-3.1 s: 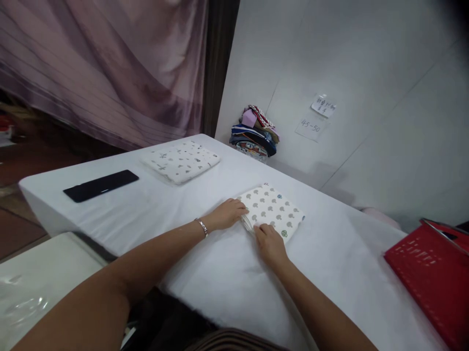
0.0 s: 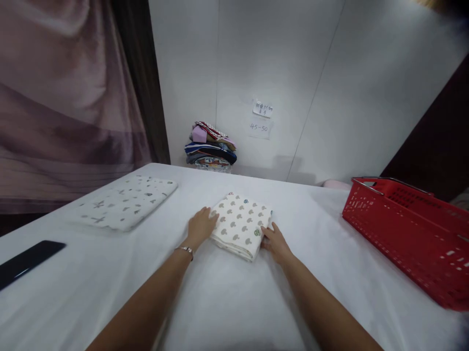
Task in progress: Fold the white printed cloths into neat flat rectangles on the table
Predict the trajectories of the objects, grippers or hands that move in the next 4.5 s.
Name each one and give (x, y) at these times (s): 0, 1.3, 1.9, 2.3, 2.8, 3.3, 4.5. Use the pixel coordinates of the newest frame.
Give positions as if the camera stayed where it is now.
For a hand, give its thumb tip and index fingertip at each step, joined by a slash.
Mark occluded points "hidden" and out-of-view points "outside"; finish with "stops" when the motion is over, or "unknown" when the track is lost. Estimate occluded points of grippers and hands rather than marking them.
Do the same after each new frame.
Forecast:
white cloth with gray tree print: (240, 224) (254, 232) stops
left hand: (218, 218)/(213, 213) (249, 239)/(248, 229) (225, 220)/(227, 219) (230, 219)/(231, 223) (233, 221)/(229, 226) (236, 231)/(231, 232) (240, 243)/(240, 245)
right hand: (264, 226)/(273, 219) (249, 218)/(249, 209) stops

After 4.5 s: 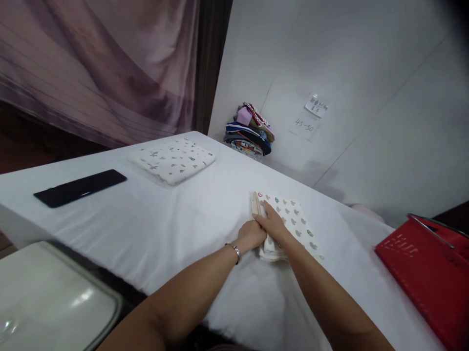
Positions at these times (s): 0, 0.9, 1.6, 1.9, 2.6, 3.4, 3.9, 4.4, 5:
left hand: (264, 232)/(263, 233) (264, 213)/(263, 215) (258, 208)/(259, 211) (259, 205)/(261, 210) unknown
right hand: (258, 213)/(266, 200) (272, 218)/(266, 200) (278, 209)/(281, 203) (278, 209)/(281, 203) (278, 209)/(281, 203) (278, 209)/(280, 202) (280, 205)/(282, 200) (284, 202)/(289, 199) (284, 203)/(289, 199)

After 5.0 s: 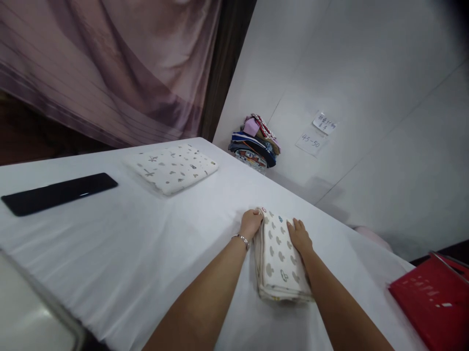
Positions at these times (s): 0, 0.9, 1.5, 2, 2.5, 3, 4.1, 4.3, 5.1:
white cloth with gray tree print: (283, 256) (288, 255) (293, 255) (294, 257) (296, 259) (295, 257) (289, 256) (290, 255) (287, 253)
left hand: (260, 217)/(261, 219) (263, 215)/(259, 221) (266, 227)/(263, 231) (268, 237)/(267, 241) (270, 255)/(268, 257) (269, 259)/(267, 261) (273, 251)/(271, 259) (273, 256)/(275, 260) (257, 230)/(259, 228)
right hand: (289, 223)/(294, 219) (267, 231)/(268, 220) (269, 254)/(272, 237) (265, 287)/(271, 253) (278, 280)/(283, 251) (284, 282)/(283, 253) (269, 236)/(270, 225) (266, 239)/(268, 224) (274, 246)/(265, 229)

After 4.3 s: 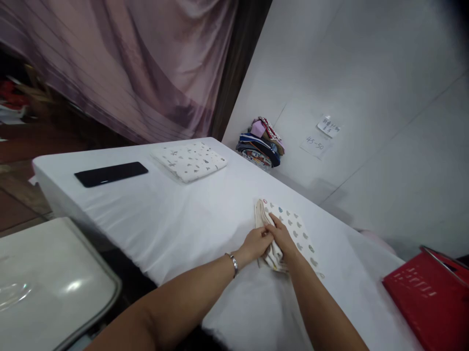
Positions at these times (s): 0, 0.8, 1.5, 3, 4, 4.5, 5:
left hand: (271, 235)/(272, 240) (259, 216)/(260, 216) (261, 205)/(259, 207) (260, 205)/(260, 206) (262, 204)/(261, 206) (258, 202)/(260, 202) (258, 202)/(259, 203)
right hand: (266, 223)/(268, 213) (273, 230)/(266, 216) (272, 230)/(267, 217) (278, 212)/(280, 207) stops

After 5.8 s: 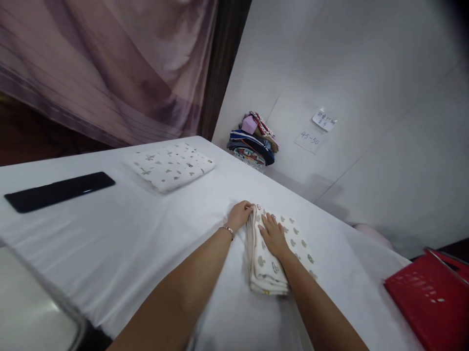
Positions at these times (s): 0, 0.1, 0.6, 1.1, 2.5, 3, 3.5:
left hand: (251, 208)/(253, 208) (250, 208)/(251, 207) (251, 231)/(252, 236) (253, 243)/(257, 239) unknown
right hand: (261, 227)/(262, 216) (261, 226)/(262, 216) (263, 225)/(263, 219) (258, 263)/(262, 231) (270, 261)/(267, 235) stops

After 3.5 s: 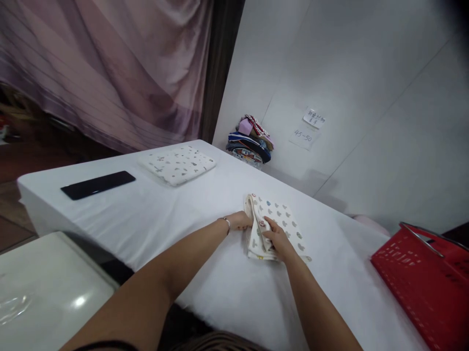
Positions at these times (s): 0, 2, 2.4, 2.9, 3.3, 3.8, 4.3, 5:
left hand: (256, 228)/(249, 227) (257, 212)/(254, 218) (253, 213)/(252, 219) (253, 212)/(250, 213) (253, 211)/(251, 215) (253, 214)/(252, 217) (253, 216)/(251, 218) (253, 205)/(251, 205)
right hand: (264, 233)/(263, 216) (264, 229)/(262, 218) (263, 227)/(261, 219) (263, 227)/(261, 219) (265, 225)/(261, 218) (250, 239)/(255, 223) (261, 237)/(257, 226) (259, 205)/(256, 200)

